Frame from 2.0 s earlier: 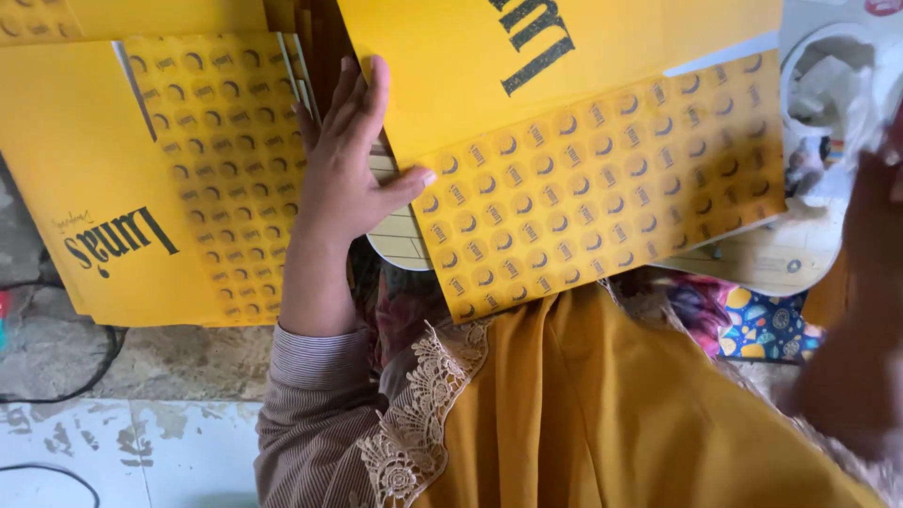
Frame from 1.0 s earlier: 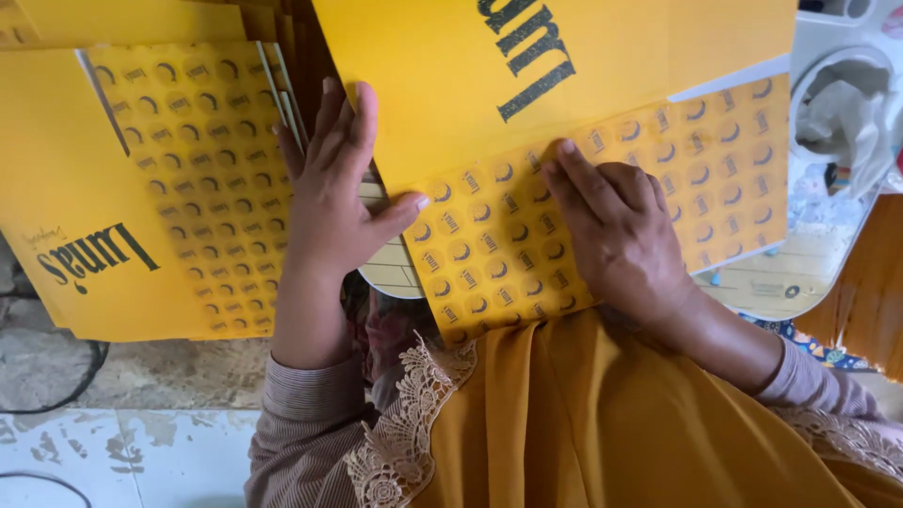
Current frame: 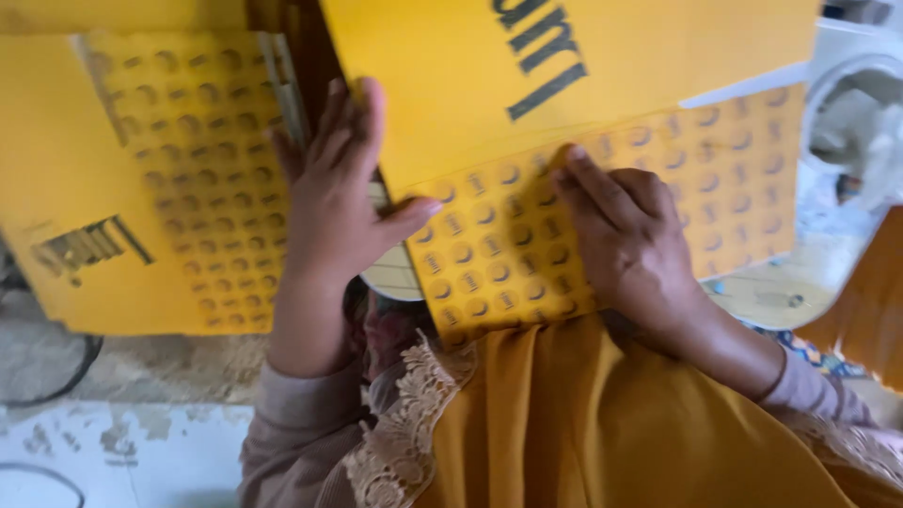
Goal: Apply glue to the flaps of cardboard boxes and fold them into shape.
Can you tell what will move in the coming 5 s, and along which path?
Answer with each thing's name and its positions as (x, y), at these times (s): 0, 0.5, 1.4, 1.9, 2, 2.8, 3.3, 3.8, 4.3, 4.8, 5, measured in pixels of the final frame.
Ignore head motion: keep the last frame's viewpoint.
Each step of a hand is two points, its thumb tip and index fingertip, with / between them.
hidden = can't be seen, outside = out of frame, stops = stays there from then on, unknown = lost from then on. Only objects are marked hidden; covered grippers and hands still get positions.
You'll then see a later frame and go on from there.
small crumpled white tissue wad: hidden (602, 189) (502, 156) (377, 195) (428, 151) (496, 124) (533, 147) (569, 170) (604, 191) (583, 220) (580, 221)
left hand: (445, 201)/(372, 89) (436, 203)/(367, 88) (443, 203)/(369, 95) (440, 219)/(365, 93) (451, 220)/(370, 97) (444, 208)/(374, 97) (431, 221)/(368, 94) (441, 217)/(371, 90) (434, 187)/(375, 84) (387, 113)/(348, 53) (410, 63)/(348, 31)
right hand: (589, 203)/(559, 174) (612, 213)/(587, 196) (512, 168)/(497, 157) (406, 198)/(386, 192) (437, 155)/(422, 148) (513, 107)/(494, 115) (425, 209)/(416, 203) (586, 145)/(568, 132) (596, 189)/(591, 198) (587, 224)/(576, 217) (589, 220)/(574, 217)

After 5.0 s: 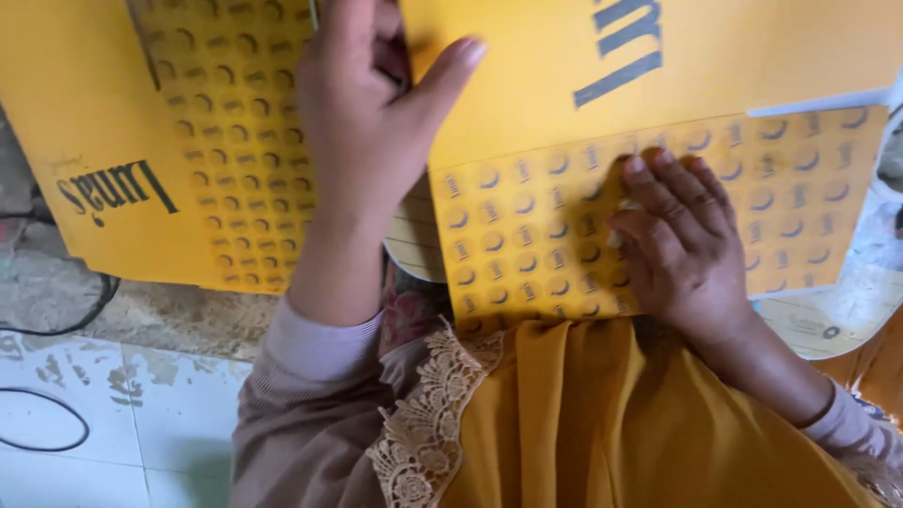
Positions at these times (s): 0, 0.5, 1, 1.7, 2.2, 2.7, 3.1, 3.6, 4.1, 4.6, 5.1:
flat yellow Luna's cardboard box: (652, 119) (644, 120) (636, 116) (659, 115) (662, 110) (663, 103) (660, 101) (659, 110) stops
small crumpled white tissue wad: (621, 226) (561, 236) (558, 234) hidden hidden (571, 247) (669, 215) stops
left hand: (473, 37)/outside (496, 24)/outside (481, 22)/outside (642, 102)/(656, 89) (638, 129)/(657, 82) (640, 135)/(659, 81) (641, 133)/(659, 78) (645, 126)/(666, 59) (638, 93)/(670, 63) (637, 93)/(669, 63) (648, 128)/(664, 62)
right hand: (631, 225)/(615, 220) (573, 221)/(559, 220) (566, 226)/(555, 227) (562, 232)/(553, 225) (571, 233)/(553, 224) (584, 236)/(570, 234) (681, 206)/(670, 196) stops

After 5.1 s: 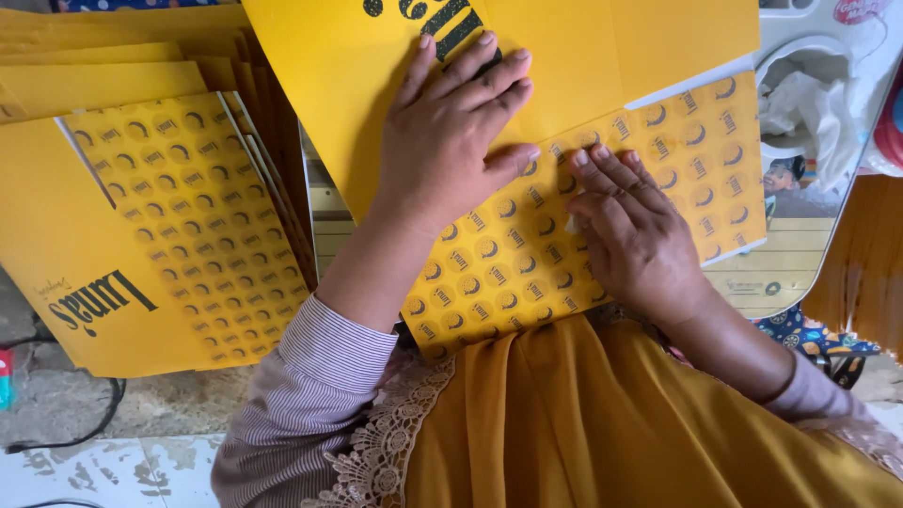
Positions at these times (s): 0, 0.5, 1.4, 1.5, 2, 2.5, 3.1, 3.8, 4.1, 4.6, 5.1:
small crumpled white tissue wad: (573, 223) (542, 149) (726, 116) (690, 132) hidden hidden hidden hidden hidden (611, 192) (602, 202)
left hand: (535, 144)/(527, 86) (527, 147)/(526, 86) (538, 150)/(527, 86) (539, 149)/(527, 89) (529, 119)/(524, 84) (584, 92)/(592, 1) (584, 87)/outside (577, 128)/outside (577, 132)/outside (580, 132)/outside (582, 95)/outside
right hand: (583, 211)/(573, 204) (557, 135)/(547, 136) (773, 125)/(746, 90) (727, 131)/(699, 141) (589, 196)/(571, 173) (573, 204)/(549, 179) (573, 207)/(546, 180) (574, 207)/(547, 181) (597, 210)/(577, 177) (620, 214)/(618, 156) (575, 214)/(586, 176)

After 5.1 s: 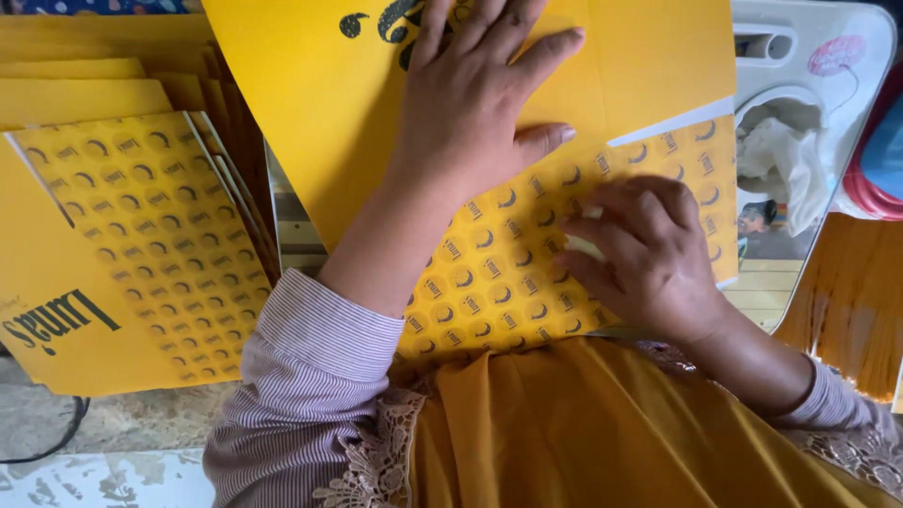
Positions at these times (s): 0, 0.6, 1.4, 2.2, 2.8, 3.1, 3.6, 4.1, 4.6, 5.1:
flat yellow Luna's cardboard box: (508, 152) (508, 152) (508, 152) (508, 152) (508, 152) (508, 152) (515, 159) (514, 161) (496, 167) (501, 165)
small crumpled white tissue wad: (583, 240) (578, 243) hidden (599, 180) (550, 158) (548, 158) (544, 157) (484, 190) (316, 263) (462, 196)
left hand: (565, 131)/(571, 35) (564, 124)/(567, 35) (566, 124)/(570, 37) (540, 181)/(574, 31) (537, 183)/(572, 32) (548, 158)/outside (387, 263)/(348, 181) (397, 266)/(350, 180) (400, 262)/(340, 176) (410, 262)/(291, 159)
right hand: (555, 250)/(567, 214) (549, 247)/(557, 196) (552, 234)/(562, 200) (608, 190)/(598, 179) (579, 150)/(565, 147) (563, 157)/(551, 157) (571, 154)/(549, 151) (501, 176)/(484, 190) (322, 250)/(318, 255) (472, 176)/(463, 187)

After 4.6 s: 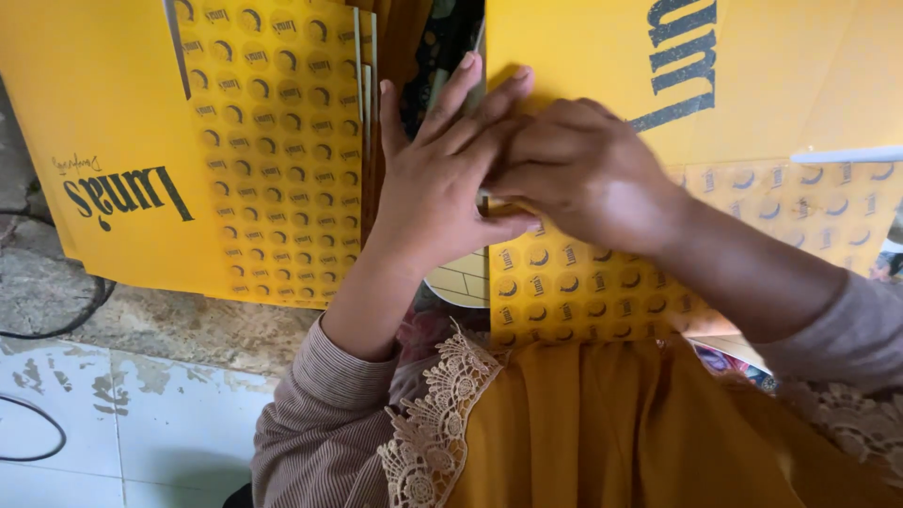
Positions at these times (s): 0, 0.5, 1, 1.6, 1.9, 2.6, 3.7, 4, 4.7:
flat yellow Luna's cardboard box: (700, 144) (708, 143) (708, 151) (708, 145) (703, 148) (689, 145) (731, 191) (738, 220) (693, 179)
small crumpled white tissue wad: (488, 192) (641, 166) (632, 168) (622, 170) (578, 175) (728, 150) (755, 278) (759, 282) (654, 273)
left hand: (538, 218)/(531, 112) (539, 222)/(510, 77) (535, 221)/(506, 77) (534, 226)/(493, 68) (535, 224)/(501, 68) (533, 222)/(494, 68) (571, 277)/(519, 152) (580, 333)/(545, 224) (711, 146)/(789, 90)
right hand: (497, 181)/(496, 184) (657, 149)/(651, 156) (486, 187)/(486, 195) (626, 166)/(629, 165) (583, 175)/(585, 173) (731, 151)/(736, 141) (749, 279)/(758, 278) (753, 282)/(764, 285) (651, 281)/(659, 271)

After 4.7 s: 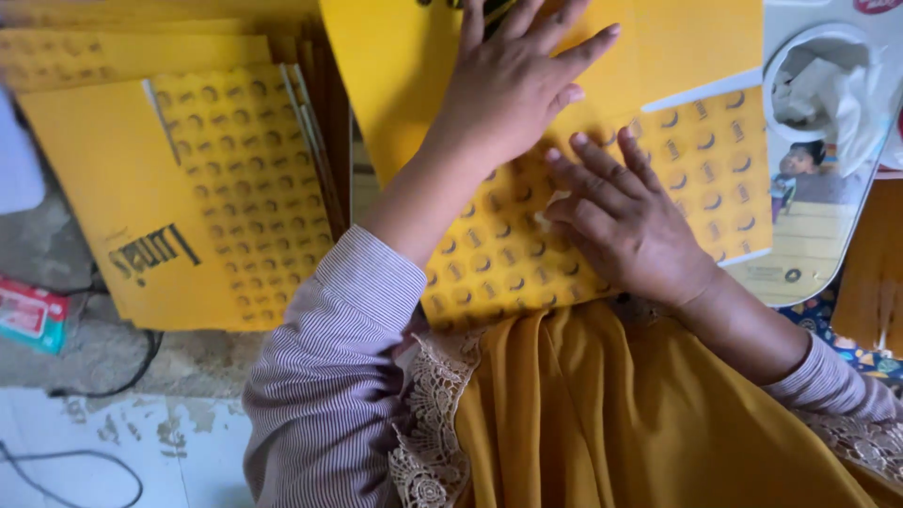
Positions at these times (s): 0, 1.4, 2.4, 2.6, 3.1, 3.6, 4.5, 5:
flat yellow Luna's cardboard box: (562, 121) (558, 69) stops
small crumpled white tissue wad: (552, 212) (514, 179) (514, 182) (514, 184) (472, 200) stops
left hand: (576, 91)/(611, 24) (581, 46)/outside (512, 44)/outside (489, 49)/outside (490, 48)/outside (489, 44)/outside (488, 49)/outside (495, 51)/outside
right hand: (553, 220)/(553, 207) (509, 195)/(499, 133) (514, 196)/(496, 139) (516, 191)/(495, 140) (477, 209)/(445, 162) stops

